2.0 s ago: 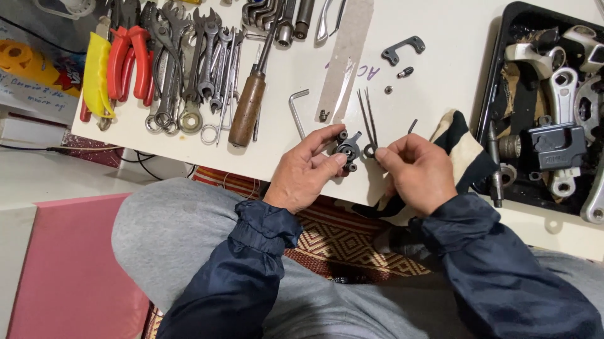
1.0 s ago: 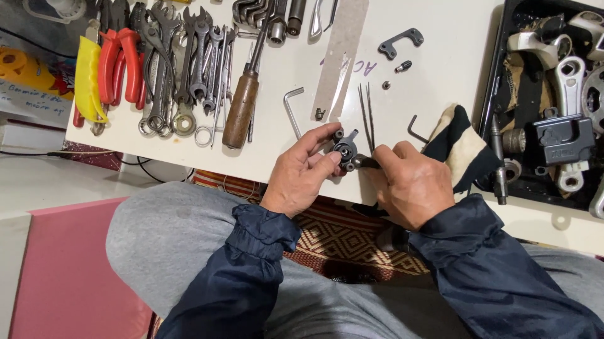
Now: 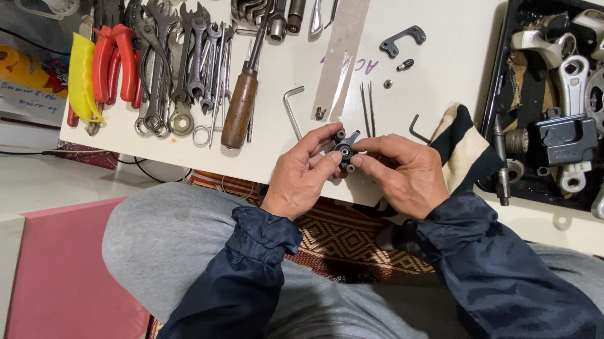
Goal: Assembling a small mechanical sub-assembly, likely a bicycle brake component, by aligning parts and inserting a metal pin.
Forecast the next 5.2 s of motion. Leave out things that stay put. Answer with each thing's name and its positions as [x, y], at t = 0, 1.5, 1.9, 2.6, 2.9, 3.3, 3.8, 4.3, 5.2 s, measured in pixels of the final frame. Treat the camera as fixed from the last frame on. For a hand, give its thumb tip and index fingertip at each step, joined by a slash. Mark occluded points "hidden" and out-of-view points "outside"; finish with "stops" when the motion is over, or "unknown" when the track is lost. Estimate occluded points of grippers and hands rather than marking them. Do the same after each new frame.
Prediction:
left hand: [337, 154]/[339, 127] [336, 156]/[347, 146] [338, 156]/[344, 142] [339, 160]/[345, 144] [337, 160]/[339, 150] [340, 159]/[339, 151] [345, 158]/[340, 152] [338, 158]/[338, 152] [337, 168]/[337, 153]

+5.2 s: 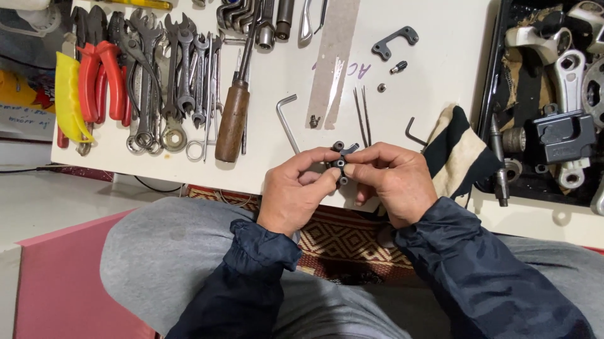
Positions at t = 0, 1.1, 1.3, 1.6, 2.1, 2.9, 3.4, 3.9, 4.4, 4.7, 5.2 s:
black brake actuator arm: hidden hidden hidden hidden [364, 164] [358, 163] [351, 164] [348, 165] [350, 165] [351, 164] [358, 156]
right hand: [346, 168]/[350, 158] [345, 168]/[349, 158] [344, 170]/[349, 159] [350, 174]/[350, 160] [375, 178]/[378, 157] [362, 170]/[368, 156] [351, 174]/[358, 160] [351, 174]/[357, 159] [349, 175]/[356, 159] [352, 174]/[357, 155] [368, 165]/[365, 158]

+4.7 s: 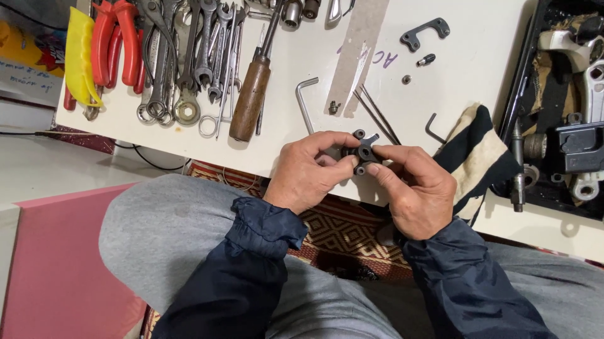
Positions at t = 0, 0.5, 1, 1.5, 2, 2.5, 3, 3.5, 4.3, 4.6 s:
right hand: [371, 165]/[378, 147] [387, 158]/[385, 150] [388, 161]/[386, 153] [375, 167]/[380, 154] [373, 167]/[373, 156] [369, 170]/[369, 159] [369, 166]/[369, 160] [372, 163]/[369, 156] [366, 153]/[362, 159] [366, 160]/[363, 149]

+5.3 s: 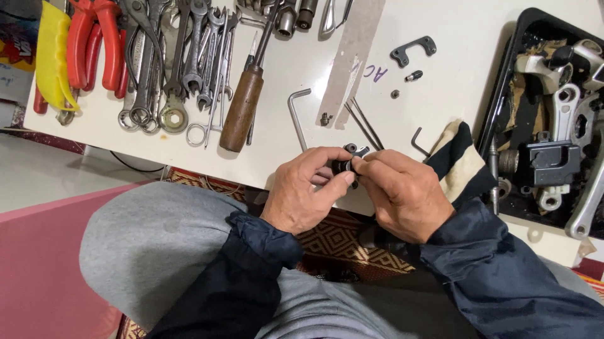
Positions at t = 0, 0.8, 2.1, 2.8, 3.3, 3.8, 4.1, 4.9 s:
left hand: [350, 176]/[347, 157] [344, 164]/[343, 161] [338, 169]/[342, 148] [338, 166]/[333, 159] [338, 167]/[335, 146] [336, 164]/[335, 152] stops
right hand: [357, 169]/[352, 170] [355, 170]/[350, 164] [353, 171]/[352, 185] [357, 173]/[350, 166] [351, 175]/[346, 171] [349, 174]/[347, 164] [344, 178]/[347, 171] [341, 180]/[348, 165]

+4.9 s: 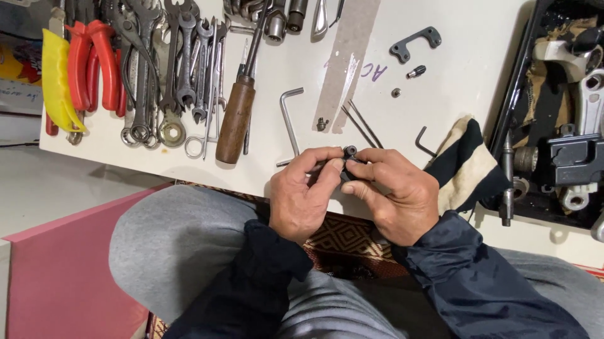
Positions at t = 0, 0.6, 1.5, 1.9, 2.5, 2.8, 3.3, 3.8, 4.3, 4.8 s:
dark grey brake caliper body: [346, 161] [346, 162] [344, 163] [344, 163] [343, 161] [343, 160] [345, 158] [349, 161] [333, 155] [332, 152]
black brake actuator arm: [345, 175] [345, 175] [343, 174] [342, 173] [340, 168] [340, 169] [343, 166] [350, 165] [377, 154] [377, 160]
left hand: [336, 164]/[339, 154] [335, 161]/[341, 155] [332, 171]/[342, 157] [329, 168]/[341, 156] [337, 174]/[341, 151] [334, 170]/[341, 152] [332, 168]/[341, 151] [339, 172]/[345, 154] [353, 185]/[338, 147] [353, 179]/[338, 139]
right hand: [342, 184]/[348, 168] [338, 184]/[346, 168] [340, 185]/[346, 166] [341, 185]/[348, 164] [342, 183]/[349, 163] [343, 185]/[351, 160] [355, 189]/[360, 170] [366, 193]/[372, 186] [393, 181]/[400, 176] [386, 187]/[395, 176]

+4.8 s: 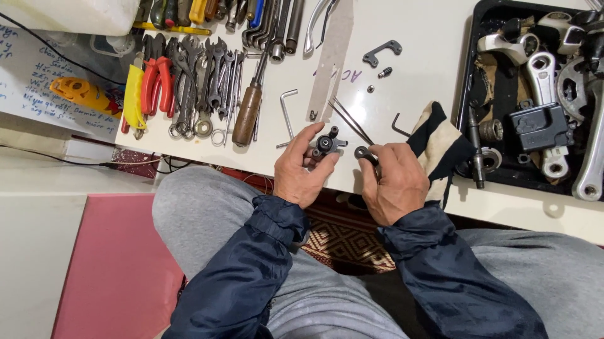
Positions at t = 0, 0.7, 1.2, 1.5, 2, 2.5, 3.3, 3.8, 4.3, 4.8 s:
small round black cap: hidden hidden [318, 132] [290, 123] [271, 122] [275, 131] stops
long black hex key: [386, 153] [386, 153] [386, 153] [386, 153] [381, 151] [379, 151] [383, 148] [403, 129] [359, 145] [364, 154]
left hand: [335, 155]/[320, 125] [336, 152]/[327, 131] [322, 138]/[316, 125] [301, 124]/[290, 115] [278, 127]/[271, 112] [280, 135]/[273, 118] [336, 158]/[314, 125] [319, 143]/[312, 128] [313, 141]/[329, 141] [325, 160]/[329, 142]
right hand: [361, 159]/[369, 151] [358, 159]/[358, 151] [393, 145]/[393, 136] [396, 143]/[402, 137] [390, 152]/[386, 147] [386, 158]/[387, 153] [391, 147]/[393, 150] [423, 125]/[423, 113] [393, 146]/[391, 123] [398, 155]/[395, 135]

